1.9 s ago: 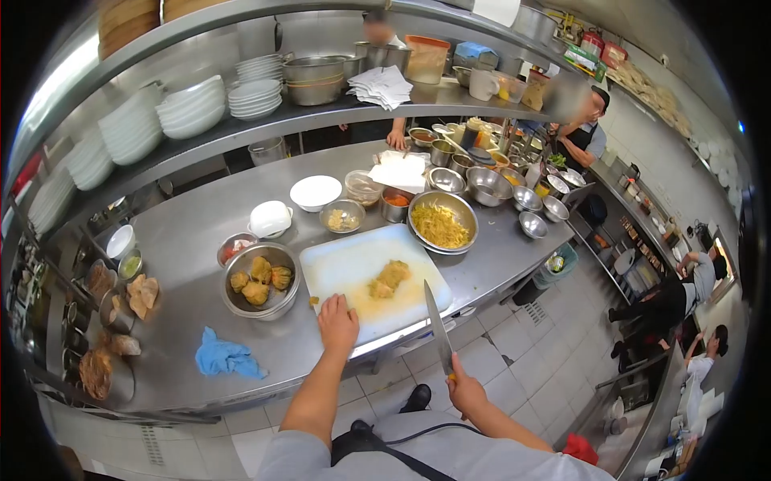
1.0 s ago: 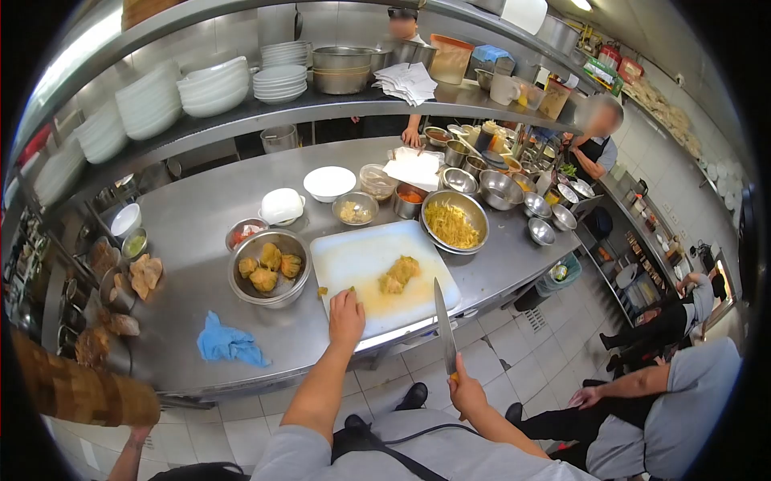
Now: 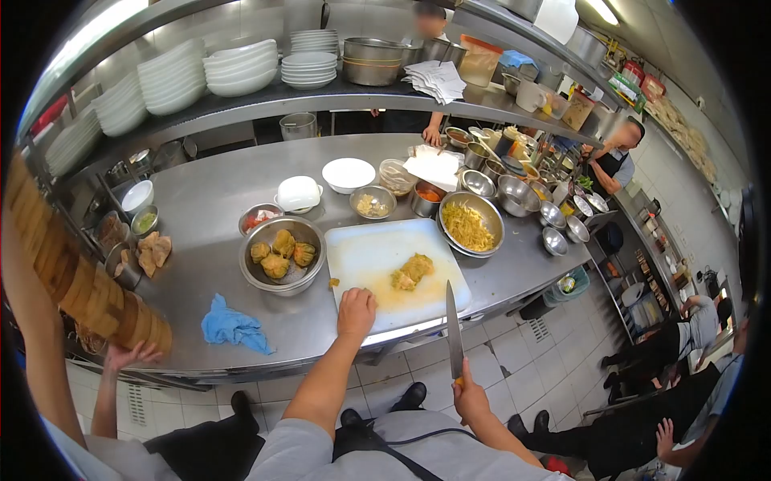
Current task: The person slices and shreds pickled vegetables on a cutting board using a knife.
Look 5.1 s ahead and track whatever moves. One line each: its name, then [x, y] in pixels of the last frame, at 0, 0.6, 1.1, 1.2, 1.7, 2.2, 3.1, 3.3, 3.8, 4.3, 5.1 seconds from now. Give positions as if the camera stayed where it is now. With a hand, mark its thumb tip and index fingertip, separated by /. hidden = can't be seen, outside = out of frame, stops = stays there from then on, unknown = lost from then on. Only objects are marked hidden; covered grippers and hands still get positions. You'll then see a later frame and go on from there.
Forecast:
chef's knife with yellow handle: [454, 338] [454, 339] [462, 334] [452, 333] [407, 320] [409, 326] [436, 350] [427, 336] [395, 317] stops
left hand: [373, 295]/[370, 294] [373, 296]/[370, 294] [372, 302]/[370, 298] [372, 305]/[368, 292] [384, 314]/[371, 289] [386, 315]/[370, 290] unknown
right hand: [453, 384]/[467, 357] [452, 385]/[468, 358] [465, 378]/[475, 356] [462, 378]/[470, 355] [425, 345]/[420, 325] [432, 354]/[425, 334] [471, 371]/[459, 350] [458, 365]/[451, 345] [417, 344]/[411, 324] stops

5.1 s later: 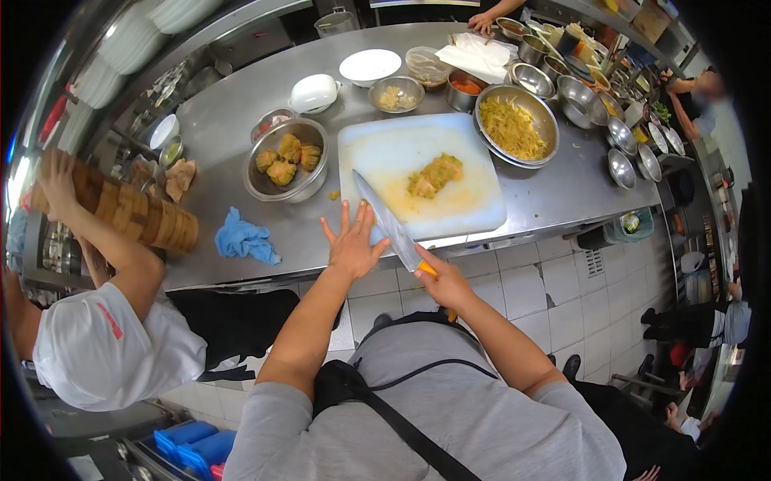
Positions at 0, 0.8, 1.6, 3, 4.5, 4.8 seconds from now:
chef's knife with yellow handle: [395, 233] [416, 266] [401, 252] [397, 247] [452, 264] [485, 261]
right hand: [417, 273]/[418, 246] [446, 303]/[442, 273] [423, 289]/[422, 259] [423, 284]/[421, 257] [468, 320]/[476, 291] [488, 319]/[502, 293]

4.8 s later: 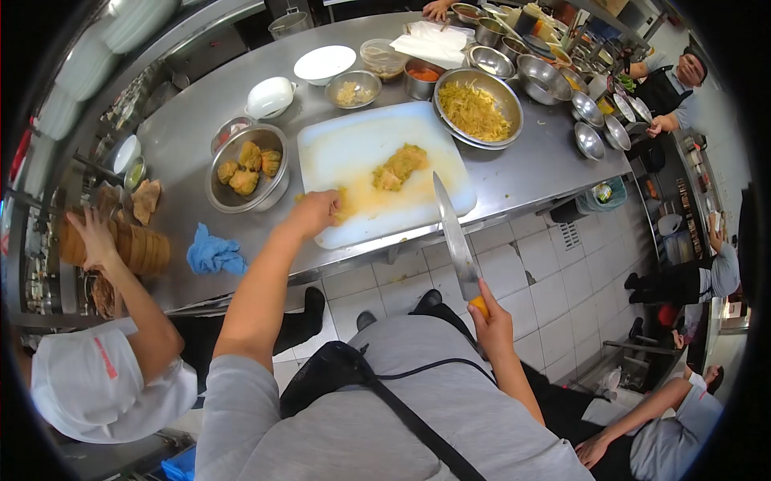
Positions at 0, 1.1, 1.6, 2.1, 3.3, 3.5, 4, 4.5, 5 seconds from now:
chef's knife with yellow handle: [459, 248] [477, 220] [474, 216] [473, 214] [472, 212] [471, 211] [471, 212] [472, 212] [466, 180]
small chunk of pickled vegetable: [340, 204] [344, 204] [377, 177] hidden hidden hidden hidden hidden hidden
tiny scrap of pickled vegetable: [299, 197] [299, 197] [299, 197] hidden [344, 168] [363, 167] [383, 176] hidden hidden
left hand: [333, 219]/[334, 209] [342, 205]/[336, 197] [381, 185]/[372, 167] [303, 190]/[301, 174] [337, 167]/[340, 162] [357, 165]/[358, 157] [379, 182]/[380, 177] [415, 183]/[408, 150] [419, 168]/[415, 138]
right hand: [470, 305]/[480, 278] [496, 269]/[504, 242] [489, 266]/[496, 239] [487, 264]/[493, 237] [477, 261]/[490, 236] [477, 262]/[491, 237] [477, 264]/[491, 237] [478, 264]/[492, 239] [497, 220]/[498, 208]

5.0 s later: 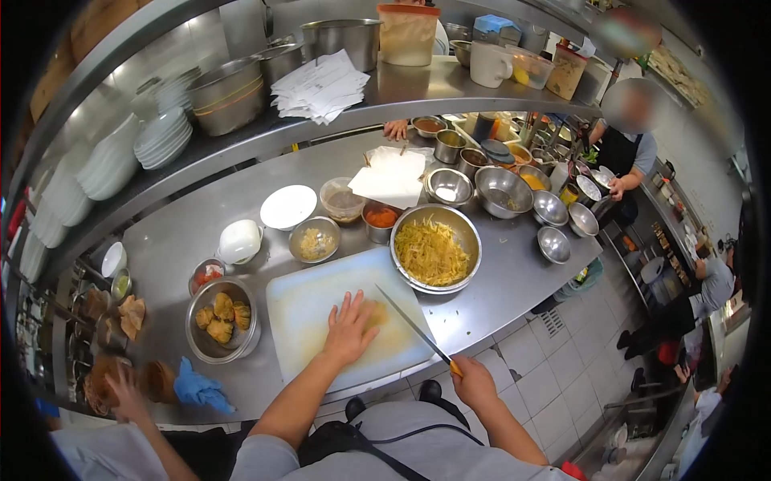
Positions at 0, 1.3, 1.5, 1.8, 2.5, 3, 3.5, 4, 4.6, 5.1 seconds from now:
chef's knife with yellow handle: [422, 334] [398, 304] [389, 306] [397, 307] [389, 308] [387, 307] [385, 304] [389, 310] [386, 311] [383, 306]
pile of pickled vegetable slices: [365, 319] [375, 315] [376, 315] [375, 315] [376, 316] [376, 312] stops
left hand: [376, 329]/[370, 299] [373, 305]/[373, 297] [374, 302]/[373, 298] [373, 305]/[374, 299] [374, 302]/[373, 299] [375, 302]/[372, 298] [374, 304]/[372, 301] [371, 304]/[370, 301] [369, 305]/[367, 302] [376, 310]/[375, 306]
right hand: [454, 368]/[454, 356] [433, 333]/[437, 324] [425, 332]/[431, 324] [428, 330]/[435, 325] [426, 335]/[432, 330] [427, 333]/[427, 329] [427, 331]/[426, 327] [429, 338]/[429, 334] [427, 341]/[427, 336] [425, 331]/[423, 327]

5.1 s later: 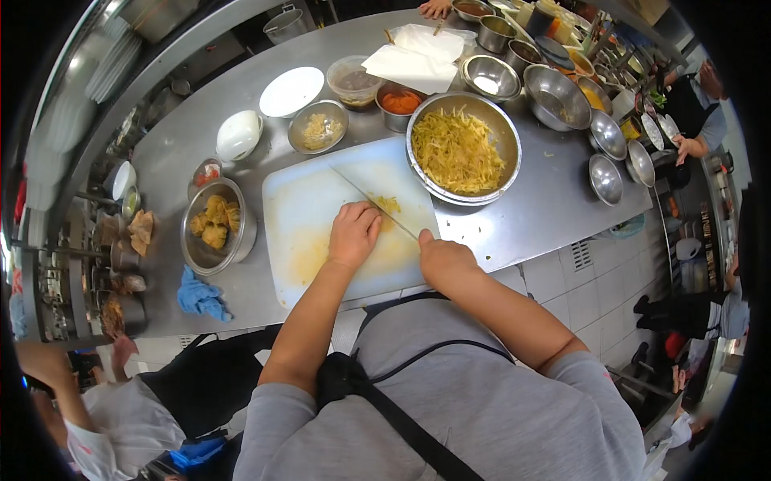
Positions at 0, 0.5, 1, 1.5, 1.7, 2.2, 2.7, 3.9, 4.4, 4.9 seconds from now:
chef's knife with yellow handle: [385, 214] [392, 223] [383, 214] [383, 215] [376, 209] [385, 222] [370, 211] [381, 218] [381, 222] [376, 218]

